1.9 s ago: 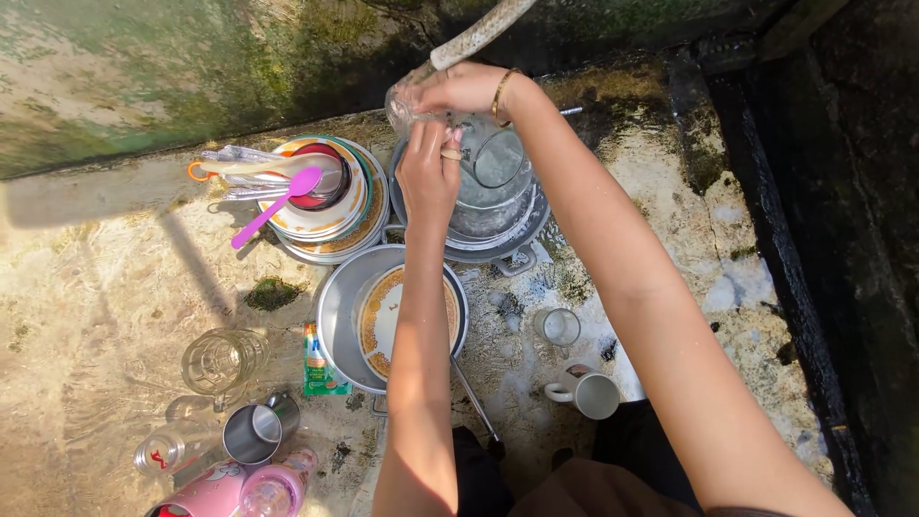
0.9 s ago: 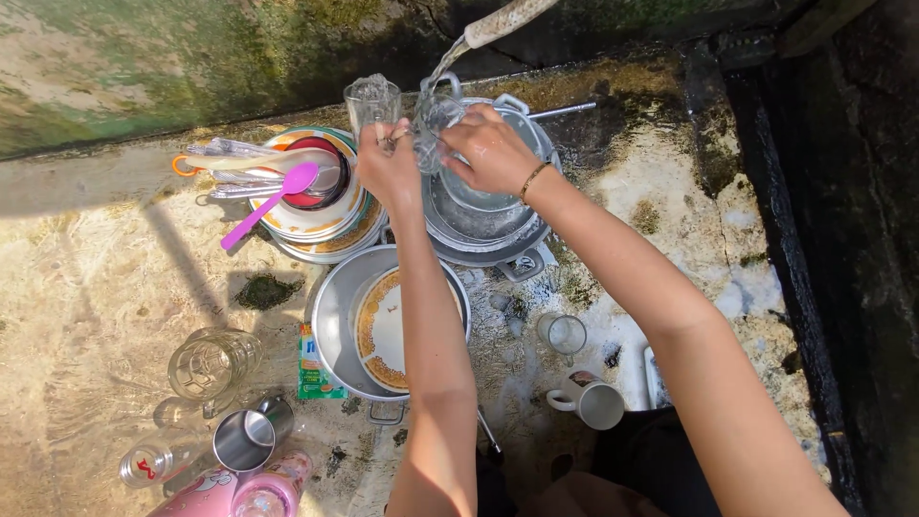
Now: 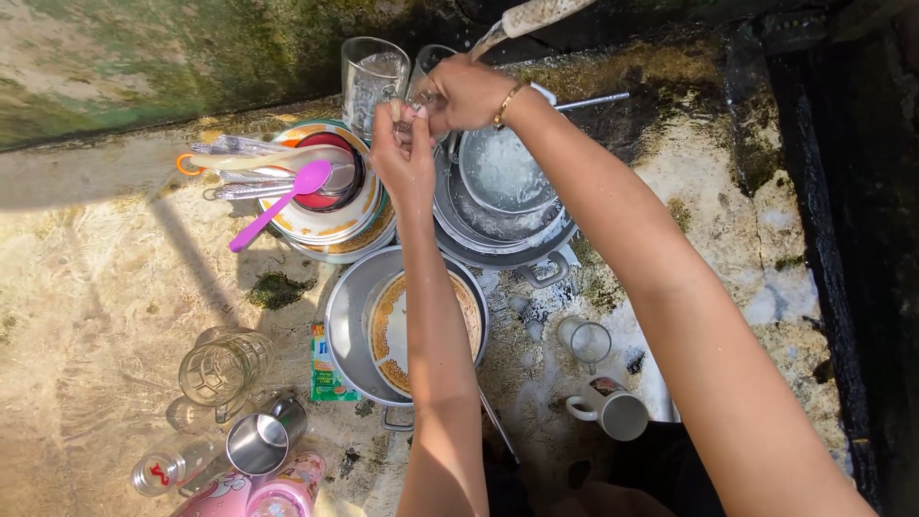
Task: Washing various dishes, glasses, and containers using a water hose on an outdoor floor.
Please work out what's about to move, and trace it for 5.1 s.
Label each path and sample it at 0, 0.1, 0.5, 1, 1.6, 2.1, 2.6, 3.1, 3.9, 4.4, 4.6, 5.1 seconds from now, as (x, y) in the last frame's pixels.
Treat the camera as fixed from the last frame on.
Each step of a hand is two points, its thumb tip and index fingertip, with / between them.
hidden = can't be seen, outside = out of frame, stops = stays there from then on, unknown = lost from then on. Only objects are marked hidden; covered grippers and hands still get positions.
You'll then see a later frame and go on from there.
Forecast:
clear glass mug: (373, 83) (368, 75) (388, 75) (389, 69) (394, 67) (388, 82) (393, 71) (393, 73) (401, 71) (409, 72) (367, 76) (358, 86)
clear glass mug: (435, 83) (433, 76) (451, 88) (456, 83) (461, 80) (450, 84) (453, 97) (455, 113) (471, 125) (477, 101) (450, 105) (435, 71)
left hand: (422, 110)/(411, 115) (419, 105)/(409, 110) (442, 108)/(429, 105) (450, 113)/(439, 110) (451, 114)/(436, 112) (443, 114)/(431, 112) (446, 118)/(434, 117) (436, 114)/(424, 115) (393, 108)/(406, 109) (409, 105)/(419, 108) (384, 115)/(392, 119) (384, 118)/(389, 122)
right hand: (431, 130)/(433, 116) (435, 124)/(432, 109) (437, 53)/(445, 92) (445, 49)/(447, 87) (450, 44)/(452, 84) (447, 35)/(451, 87) (459, 66)/(450, 82) (444, 78)/(430, 90) (434, 56)/(416, 24) (475, 58)/(464, 52) (461, 118)/(450, 73) (463, 57)/(449, 34)

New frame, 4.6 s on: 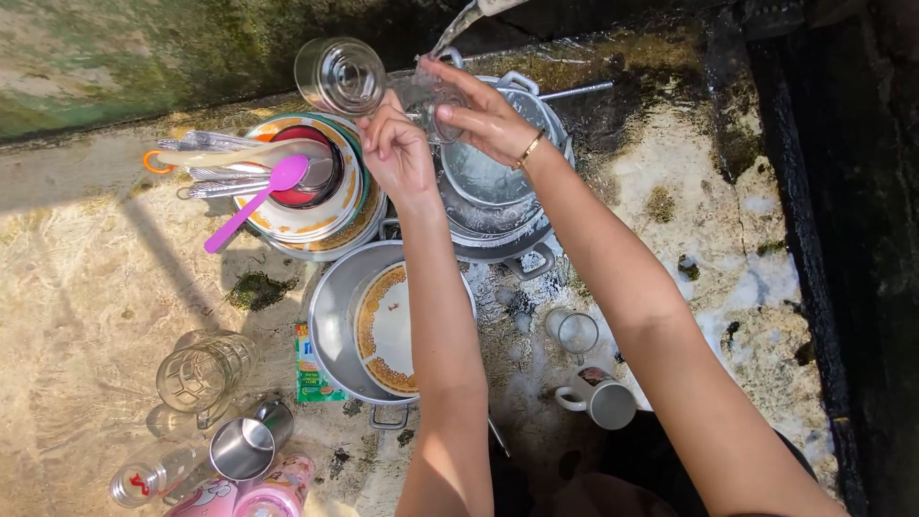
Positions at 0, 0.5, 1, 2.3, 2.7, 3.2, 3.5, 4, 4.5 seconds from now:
clear glass mug: (339, 75) (329, 86) (371, 75) (416, 89) (381, 87) (387, 70) (419, 67) (411, 86) (403, 74)
clear glass mug: (427, 103) (409, 69) (443, 79) (458, 94) (452, 102) (454, 97) (491, 116) (474, 139) (456, 138)
left hand: (358, 115)/(366, 119) (358, 118)/(364, 123) (386, 116)/(391, 116) (386, 111)/(401, 118) (434, 98)/(435, 113) (448, 119)/(431, 110) (472, 125)/(454, 114) (452, 128)/(437, 115) (432, 111)/(415, 115)
right hand: (437, 117)/(425, 71) (437, 54)/(422, 30) (413, 58)/(437, 35) (441, 40)/(433, 46) (465, 29)/(435, 33) (410, 67)/(424, 65) (395, 73)/(396, 89) (395, 91)/(422, 106) (427, 56)/(439, 65)

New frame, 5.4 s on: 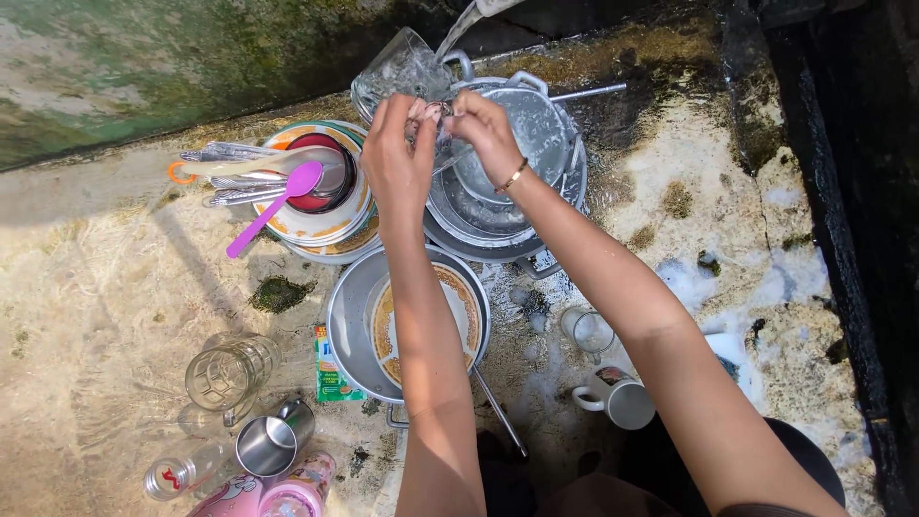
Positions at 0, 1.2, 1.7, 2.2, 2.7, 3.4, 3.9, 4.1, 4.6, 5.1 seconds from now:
clear glass mug: (399, 79) (385, 102) (412, 23) hidden hidden (335, 453) (349, 460) outside outside outside
clear glass mug: (452, 132) (449, 101) (463, 88) hidden hidden (373, 438) (385, 455) (387, 511) outside outside
clear glass mug: (587, 329) (587, 329) (587, 329) (587, 329) (587, 329) (592, 319) (597, 303) (596, 298) (589, 272) (599, 235)
white mug with red print: (625, 401) (625, 401) (625, 401) (625, 401) (625, 401) (612, 377) (603, 356) (601, 352) (586, 330) (588, 297)
left hand: (429, 115)/(415, 112) (432, 91)/(423, 93) (452, 48)/(427, 32) unknown
right hand: (442, 124)/(438, 115) (461, 49)/(448, 57) (486, 106)/(502, 80) (596, 347)/(583, 334) (631, 372)/(595, 353) (619, 345)/(601, 332) (620, 328)/(618, 313) (618, 321)/(613, 306) (603, 293)/(600, 280) (598, 263)/(620, 240)

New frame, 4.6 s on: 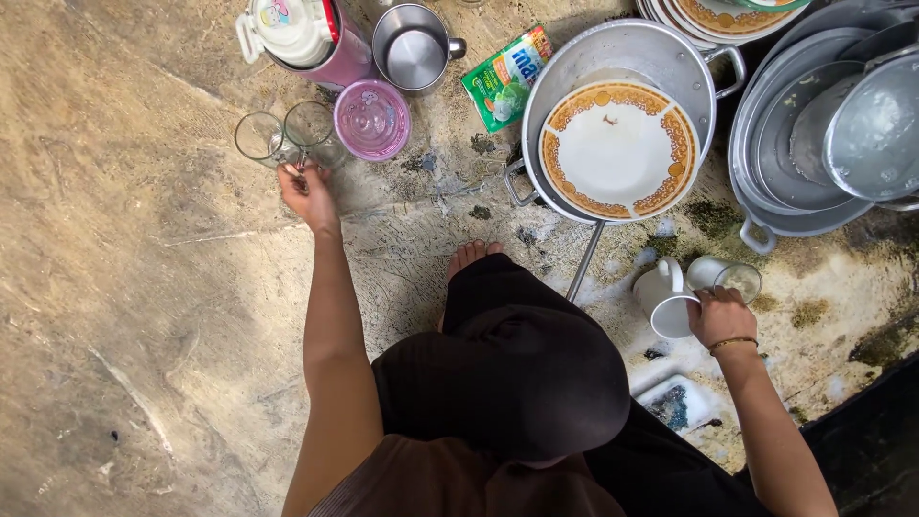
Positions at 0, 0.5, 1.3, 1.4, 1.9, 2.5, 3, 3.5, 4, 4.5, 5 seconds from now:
clear glass mug: (267, 139) (273, 142) (279, 164) (292, 162) (389, 177) hidden hidden hidden hidden hidden hidden
clear glass mug: (725, 279) (775, 269) outside outside outside outside outside outside outside outside outside
white mug with red print: (668, 304) (704, 290) (859, 164) (892, 128) outside outside outside outside outside outside outside
left hand: (308, 160)/(303, 161) (332, 154)/(319, 151) (308, 184)/(286, 167) (311, 139)/(294, 125) outside outside outside outside outside outside outside
right hand: (689, 300)/(696, 291) (725, 281)/(751, 289) (888, 160)/outside (913, 125)/outside outside outside outside outside outside outside outside

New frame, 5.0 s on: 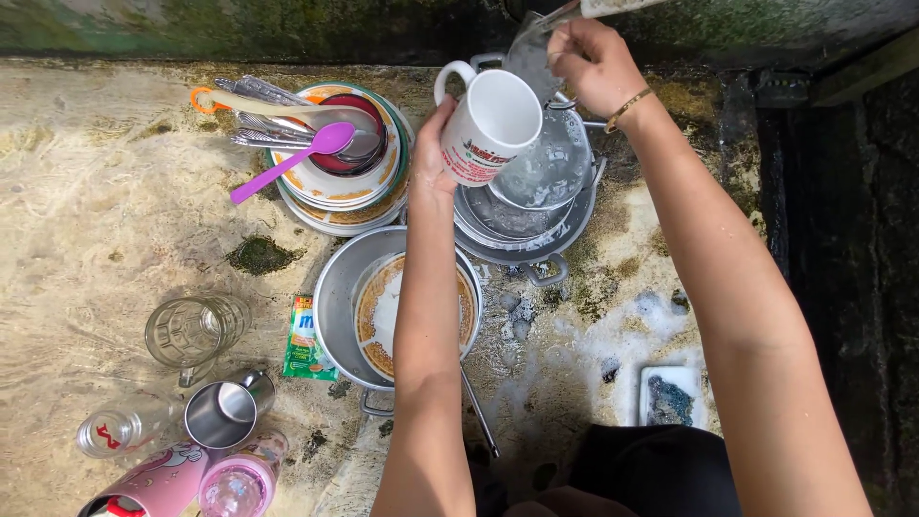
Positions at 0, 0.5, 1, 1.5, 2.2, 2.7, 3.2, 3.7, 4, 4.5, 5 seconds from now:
clear glass mug: (534, 57) (572, 66) (621, 98) (556, 103) (570, 152) (534, 97) (505, 55) (498, 44) (493, 23) (446, 15) (465, 8)
white mug with red print: (490, 126) (496, 106) (513, 123) (494, 159) (512, 203) (509, 186) (503, 141) (517, 145) (528, 123) (490, 100) (501, 95)
whitish water hose: (617, 4) (617, 4) (617, 4) (617, 4) (617, 4) (600, 9) (626, 14) (701, 68) (679, 49) outside outside
left hand: (443, 96)/(461, 95) (455, 106)/(476, 99) (468, 89)/(491, 85) (488, 113)/(504, 79) (521, 122)/(532, 119) (499, 116)/(495, 119) (492, 102)/(488, 97) (472, 82)/(472, 89) (475, 59)/(476, 85) (441, 48)/(448, 69) (461, 41)/(459, 64)
right hand: (554, 64)/(552, 55) (613, 36)/(583, 50) (607, 104)/(621, 97) (606, 119)/(594, 109) (621, 147)/(608, 143) (582, 98)/(571, 86) (578, 0)/(558, 3) (566, 76)/(565, 86) (554, 60)/(546, 89) (479, 125)/(479, 102) (487, 106)/(477, 91)

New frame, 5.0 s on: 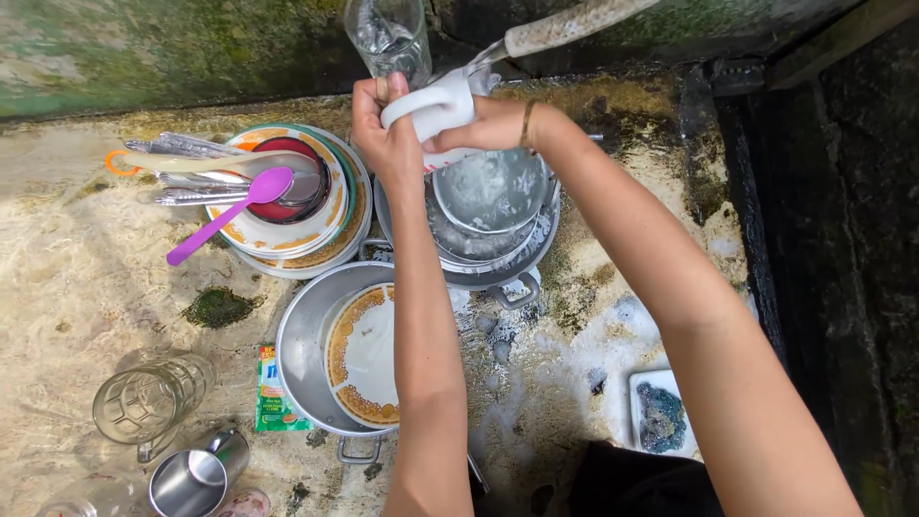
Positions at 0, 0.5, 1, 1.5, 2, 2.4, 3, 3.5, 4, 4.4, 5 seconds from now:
clear glass mug: (388, 36) (355, 52) (393, 57) (444, 66) (461, 75) (460, 83) (436, 77) (446, 82) hidden hidden hidden
white mug with red print: (439, 121) (427, 129) (436, 135) (472, 163) (477, 166) (478, 174) (487, 176) (476, 164) (462, 101) (448, 77) (427, 80)
left hand: (388, 70)/(392, 93) (367, 89)/(378, 112) (405, 87)/(397, 109) (456, 100)/(437, 108) (464, 107)/(445, 112) (459, 109)/(440, 113) (475, 114)/(459, 117) (431, 114)/(423, 126) (419, 118)/(437, 109) (449, 111)/(458, 109) (449, 117)/(462, 113)
right hand: (426, 134)/(416, 117) (410, 144)/(409, 134) (424, 130)/(440, 114) (458, 139)/(452, 117) (458, 141)/(423, 90) (461, 152)/(444, 137) (446, 50)/(462, 89) (434, 46)/(450, 64) (502, 54)/(469, 73) (449, 125)/(467, 45) (453, 71)/(456, 39)

